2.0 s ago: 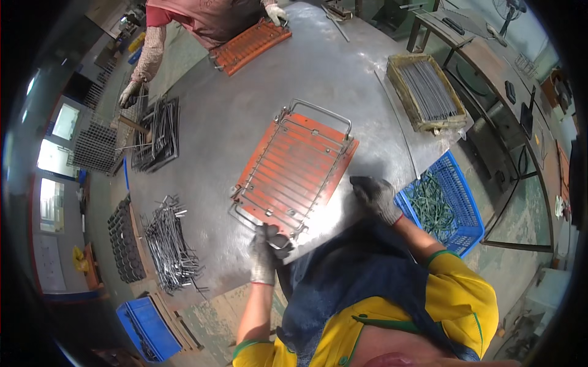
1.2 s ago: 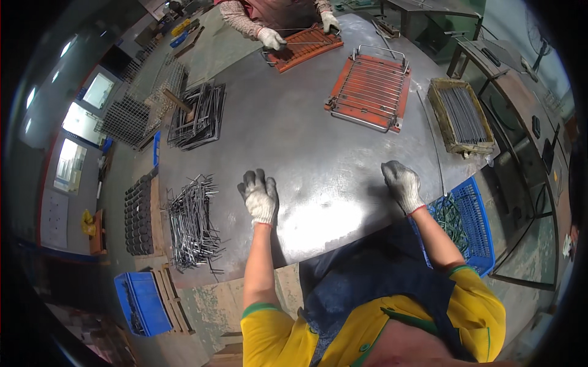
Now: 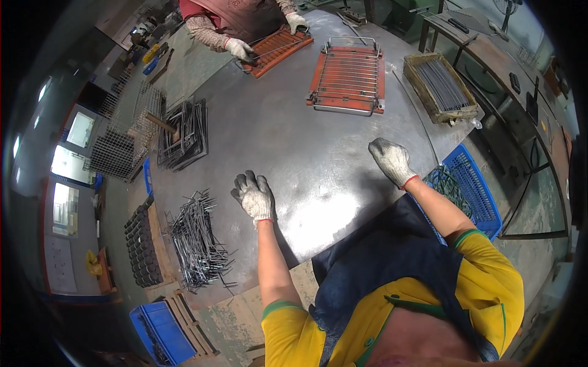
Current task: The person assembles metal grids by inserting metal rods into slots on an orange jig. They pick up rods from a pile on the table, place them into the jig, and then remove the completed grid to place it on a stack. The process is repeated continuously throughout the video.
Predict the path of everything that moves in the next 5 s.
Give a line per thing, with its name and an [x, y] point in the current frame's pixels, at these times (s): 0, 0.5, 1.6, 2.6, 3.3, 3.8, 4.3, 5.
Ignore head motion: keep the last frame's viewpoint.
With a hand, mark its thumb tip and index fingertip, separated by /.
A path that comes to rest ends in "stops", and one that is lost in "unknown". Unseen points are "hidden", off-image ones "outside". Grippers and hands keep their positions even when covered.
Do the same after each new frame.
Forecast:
light orange jig with narrow handles: [276, 50] [276, 50] [276, 50] [268, 110] [268, 148] [297, 173] stops
right hand: [372, 149]/[375, 147] [373, 149]/[375, 148] [375, 152]/[374, 147] [374, 151]/[375, 147] [387, 133]/[386, 122] [431, 90]/[433, 91] [439, 86]/[442, 90] [441, 74]/[441, 76]

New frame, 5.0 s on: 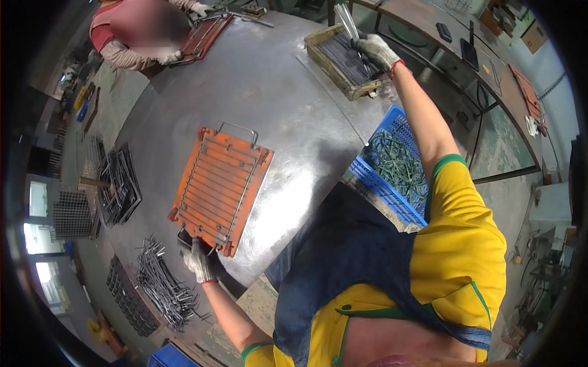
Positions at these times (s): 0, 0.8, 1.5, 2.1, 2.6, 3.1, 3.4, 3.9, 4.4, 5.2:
bundle of straight metal rods: [355, 37] [344, 33] [253, 207] [249, 213] [235, 203] [225, 167] [223, 168] [224, 171] [232, 171] [221, 183]
left hand: [194, 237]/[182, 232] [187, 226]/[166, 233] [249, 210]/[246, 192] [250, 217]/[249, 201] [231, 197]/[237, 192] [217, 167]/[226, 168] [220, 168]/[224, 171] [218, 164]/[208, 157] [235, 164]/[226, 149] [225, 177]/[216, 164]
right hand: [350, 43]/[351, 46] [343, 39]/[338, 42] [256, 211]/[258, 209] [258, 222]/[258, 219] [263, 217]/[261, 217] [256, 190]/[245, 188] [263, 194]/[251, 189] [251, 196]/[244, 190] [248, 135]/[251, 128] [247, 134]/[248, 129]

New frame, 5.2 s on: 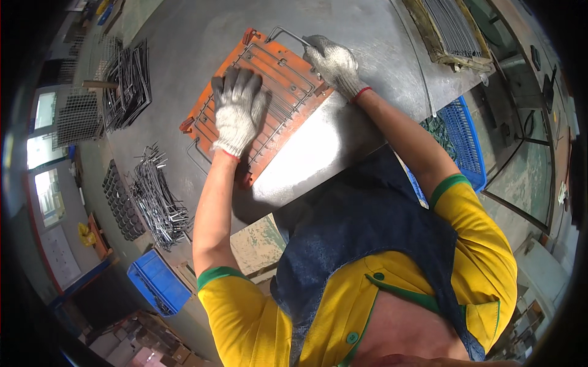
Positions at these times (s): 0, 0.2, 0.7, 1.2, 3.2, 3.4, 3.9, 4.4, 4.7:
bundle of straight metal rods: [257, 96] [256, 101] [249, 110] stops
left hand: [265, 91]/[258, 74] [277, 88]/[268, 67] [257, 101]/[243, 80] [239, 136]/[222, 114] [296, 73]/[287, 56] [230, 113]/[224, 103] [156, 202]/[157, 206] [160, 194]/[159, 195] [131, 194]/[136, 196]
right hand: [306, 48]/[307, 43] [307, 48]/[307, 44] [311, 45]/[309, 40] [311, 45]/[311, 38] [389, 44]/[380, 40] [453, 11]/[453, 10] [424, 2]/outside [358, 53]/[350, 45] [332, 87]/[323, 83]

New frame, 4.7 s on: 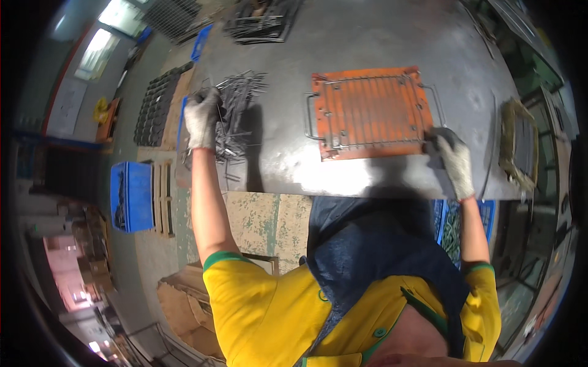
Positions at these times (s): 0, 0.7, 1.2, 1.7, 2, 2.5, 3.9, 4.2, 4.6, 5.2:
metal rod with bent ends: [211, 94] [412, 114] [410, 111] [409, 108] [410, 110] stops
metal rod with bent ends: hidden hidden hidden hidden hidden hidden [264, 112] [354, 133] [334, 112] [330, 111]
left hand: [217, 88]/[217, 95] [415, 103]/[411, 109] [415, 108]/[408, 96] [416, 109]/[409, 98] [416, 108]/[408, 96] [414, 116]/[410, 106] [256, 101]/[263, 101] [351, 120]/[354, 124] [347, 119]/[341, 110] [338, 122]/[335, 111]
right hand: [437, 136]/[430, 130] [428, 139]/[422, 136] [422, 141]/[421, 139] [427, 132]/[433, 123] [428, 137]/[435, 119] [427, 139]/[432, 128] [435, 140]/[433, 128] [367, 147]/[363, 139] [345, 151]/[345, 141] [325, 162]/[336, 150]

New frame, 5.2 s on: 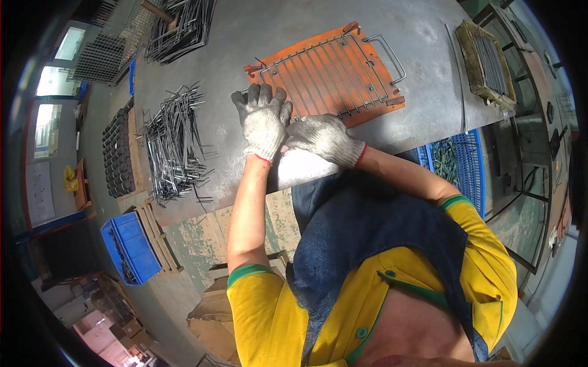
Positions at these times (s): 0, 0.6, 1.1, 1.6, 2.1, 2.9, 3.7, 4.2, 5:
dark orange jig with wide handles: hidden [257, 7] [257, 7] [257, 7] [257, 4] [292, 77] [297, 80] [298, 83] [316, 76]
light orange jig with narrow handles: [323, 83] [323, 83] [329, 79] [382, 32] outside outside outside outside hidden
bundle of straight metal rods: [323, 82] [323, 82] [329, 79] [372, 39] outside hidden hidden hidden hidden
bundle of straight metal rods: hidden hidden hidden hidden hidden hidden [484, 57] [497, 41] [339, 94]
left hand: [286, 105]/[280, 95] [287, 106]/[280, 97] [246, 115]/[251, 121] [340, 81]/[354, 90] [292, 21]/[276, 22] [280, 140]/[276, 135] [239, 117]/[217, 107] [239, 113]/[222, 101] [351, 101]/[350, 81]
right hand: [287, 152]/[294, 134] [280, 81]/[279, 77] [387, 73]/[382, 64] [411, 106]/[408, 99] [413, 104]/[410, 97] [460, 63]/[461, 56] [477, 60]/[477, 63] [490, 44]/[488, 51] [344, 114]/[347, 112]

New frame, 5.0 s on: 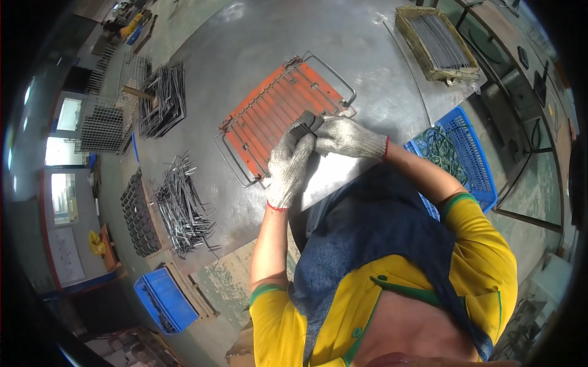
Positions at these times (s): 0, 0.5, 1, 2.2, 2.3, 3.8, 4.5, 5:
bundle of straight metal rods: [303, 129] [303, 136] [305, 143] [301, 146] [300, 146] [302, 104] [292, 118] [285, 120]
left hand: [310, 134]/[308, 115] [306, 137]/[306, 118] [305, 138]/[306, 129] [309, 144]/[310, 134] [310, 141]/[312, 132] [305, 100]/[302, 87] [293, 116]/[288, 98] [289, 134]/[280, 112]
right hand: [314, 145]/[319, 142] [313, 148]/[317, 150] [317, 139]/[315, 142] [318, 161]/[315, 150] [317, 162]/[316, 152] [309, 118]/[315, 114] [341, 83]/[342, 75] [342, 85]/[341, 73]

